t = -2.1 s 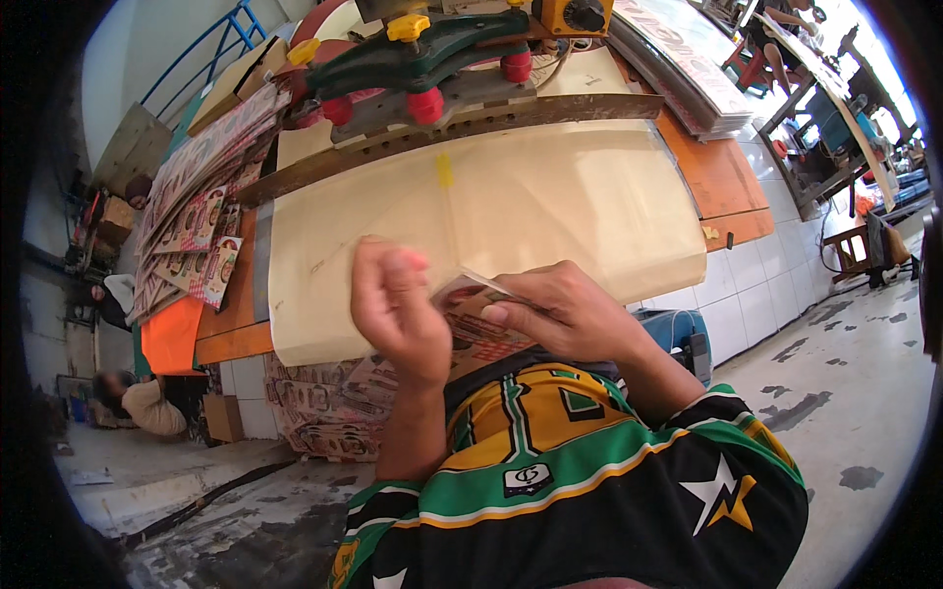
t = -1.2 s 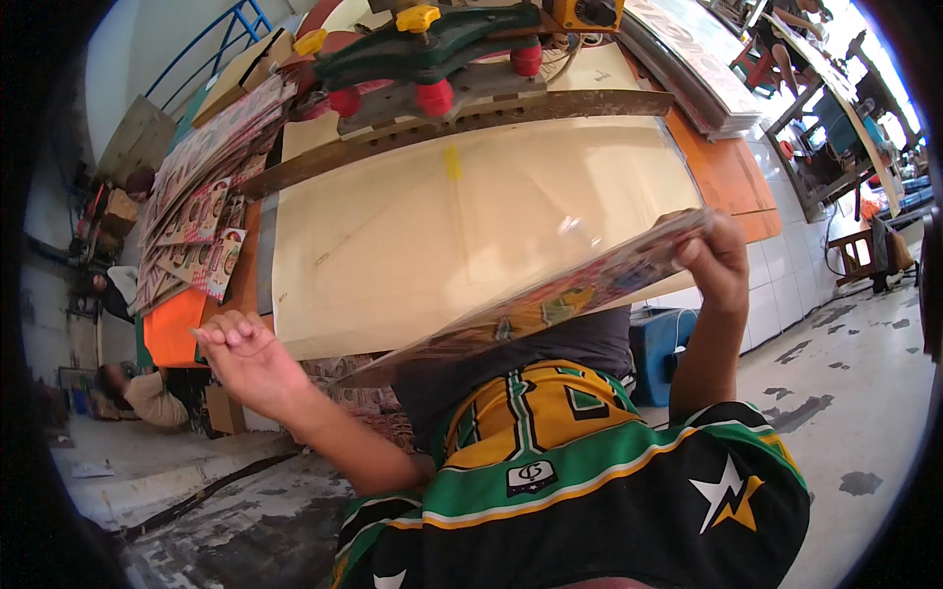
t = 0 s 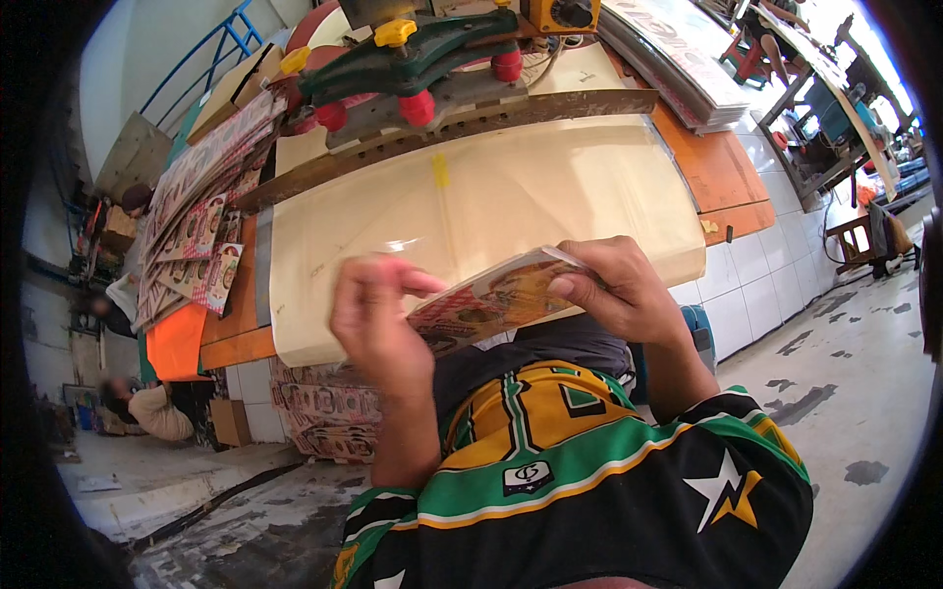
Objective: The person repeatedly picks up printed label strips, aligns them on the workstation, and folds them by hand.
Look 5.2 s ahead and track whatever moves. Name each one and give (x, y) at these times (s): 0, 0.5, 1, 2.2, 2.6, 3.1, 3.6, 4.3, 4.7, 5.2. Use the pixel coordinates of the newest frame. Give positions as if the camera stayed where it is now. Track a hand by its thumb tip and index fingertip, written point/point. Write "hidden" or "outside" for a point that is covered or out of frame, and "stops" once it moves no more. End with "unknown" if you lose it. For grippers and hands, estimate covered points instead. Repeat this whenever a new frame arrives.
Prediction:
pink printed label strip: (479, 305) (511, 325) (636, 253) (527, 183) (500, 199) (503, 207) (507, 201) (505, 200) (411, 244) (256, 322)
left hand: (370, 258)/(390, 264) (228, 355)/(243, 352) (148, 404)/(147, 403) (326, 222)/(320, 201) (286, 216)/(296, 216) (239, 268)/(250, 259) (210, 341)/(220, 324) (357, 408)/(352, 406) (357, 427)/(372, 396) (303, 362)/(289, 331)
right hand: (550, 287)/(542, 267) (630, 296)/(615, 280) (804, 179)/(788, 154) (722, 154)/(709, 136) (707, 165)/(691, 152) (702, 166)/(686, 156) (704, 162)/(687, 149) (702, 169)/(688, 158) (660, 184)/(632, 172) (537, 256)/(517, 266)

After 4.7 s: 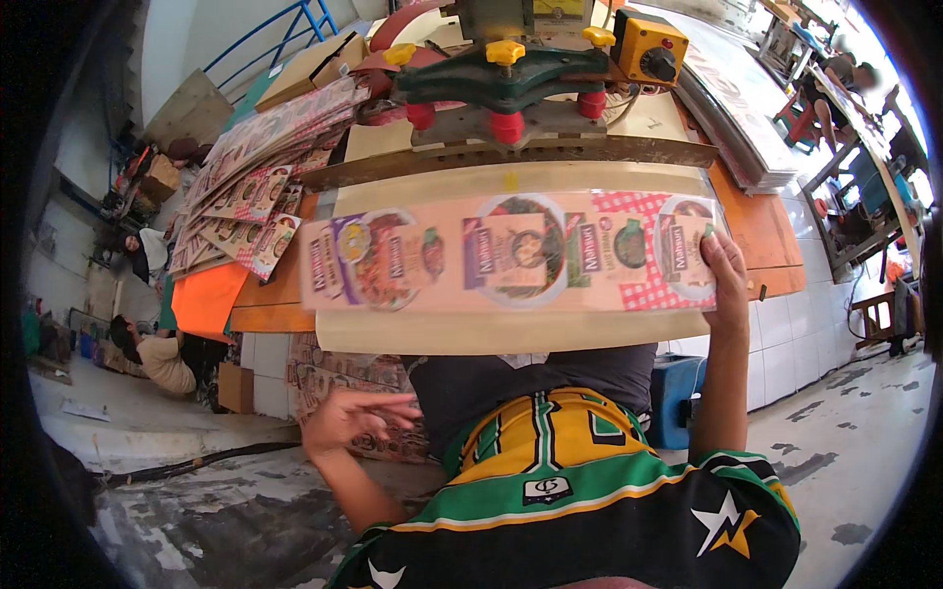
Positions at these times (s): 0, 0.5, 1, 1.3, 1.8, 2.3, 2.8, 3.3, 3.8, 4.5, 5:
pink printed label strip: (471, 253) (320, 294) (236, 160) (248, 137) (256, 136) (268, 131) (265, 129) (275, 117) stops
left hand: (384, 417)/(403, 391) (348, 343)/(337, 312) (223, 183)/(228, 182) (248, 145)/(254, 146) (253, 144)/(256, 146) (268, 137)/(260, 144) (287, 123)/(281, 128) (281, 125)/(277, 120) (354, 308)/(359, 330) unknown
right hand: (709, 236)/(686, 221) (594, 284)/(572, 291) (646, 258)/(634, 265) (650, 257)/(638, 265) (652, 259)/(641, 266) (654, 259)/(641, 266) (655, 260)/(642, 267) (655, 259)/(640, 265) (766, 205)/(751, 204) (798, 165)/(793, 170) (792, 158)/(793, 168)

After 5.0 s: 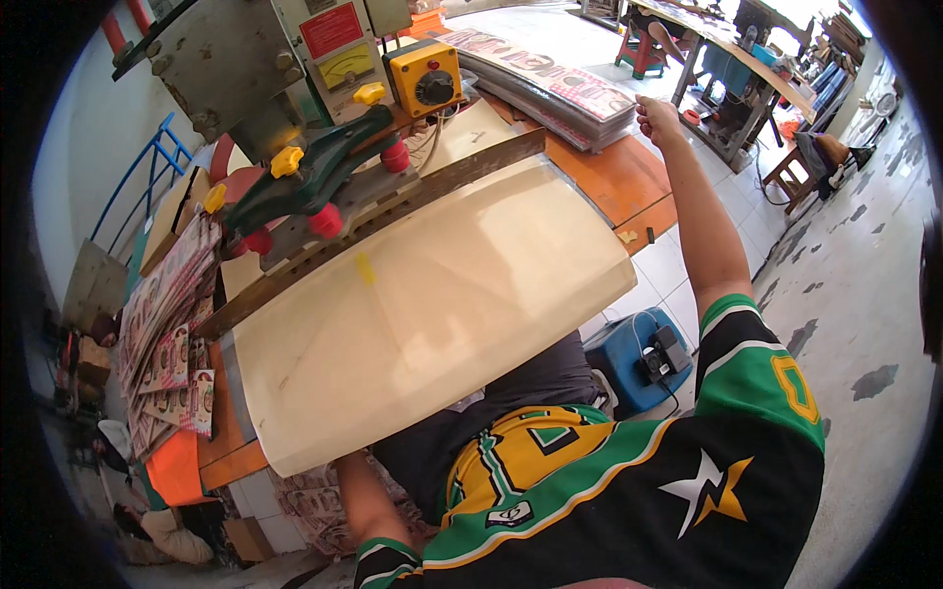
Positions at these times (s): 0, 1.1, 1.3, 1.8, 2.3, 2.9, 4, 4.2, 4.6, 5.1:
pink printed label strip: (533, 65) (541, 63) (536, 58) (532, 50) (617, 45) (621, 64) (401, 326) (388, 324) (391, 348) (387, 336)
right hand: (634, 93)/(638, 102) (636, 75)/(630, 81) (626, 73)/(624, 79) (639, 70)/(633, 61) (749, 166)/(746, 151) (740, 202)/(731, 181) (650, 191)/(631, 176) (629, 181)/(612, 164) (579, 207)/(560, 184) (585, 199)/(569, 193)

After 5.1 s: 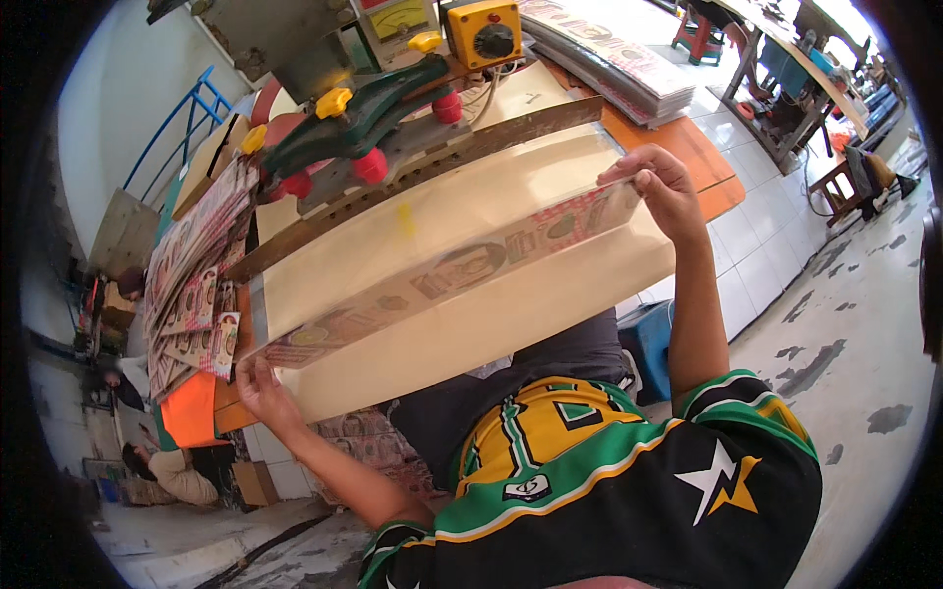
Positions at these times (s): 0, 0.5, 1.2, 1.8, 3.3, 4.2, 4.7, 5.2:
pink printed label strip: (420, 292) (427, 319) (410, 321) (415, 311) (406, 236) stops
left hand: (255, 358)/(254, 357) (244, 358)/(251, 356) (238, 358)/(248, 353) (230, 353)/(239, 342) (281, 291)/(282, 283) stops
right hand: (636, 174)/(620, 166) (653, 170)/(633, 173) (613, 168)/(593, 177) (629, 156)/(610, 169) (576, 157)/(571, 148) (578, 150)/(578, 142) stops

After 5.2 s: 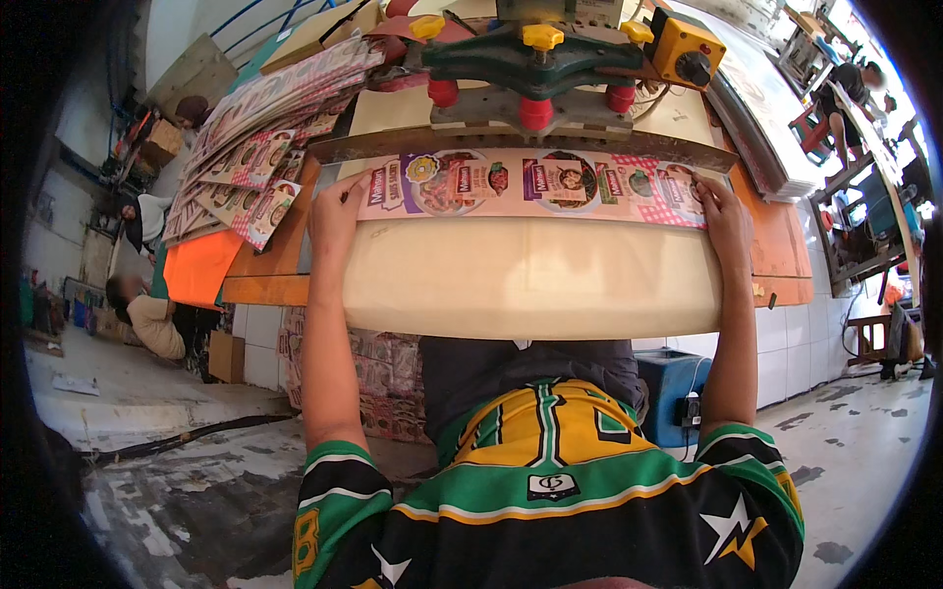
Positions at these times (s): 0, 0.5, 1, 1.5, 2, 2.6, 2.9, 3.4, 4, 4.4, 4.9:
left hand: (364, 179)/(366, 172) (364, 179)/(365, 174) (363, 178)/(365, 170) (362, 178)/(361, 173) (360, 177)/(361, 171) (359, 178)/(361, 170) (362, 178)/(362, 172) (356, 210)/(357, 202) stops
right hand: (703, 185)/(700, 177) (701, 185)/(699, 177) (701, 186)/(699, 180) (698, 187)/(696, 181) (697, 188)/(695, 182) (699, 188)/(698, 183) (699, 188)/(697, 181) (705, 211)/(700, 198) stops

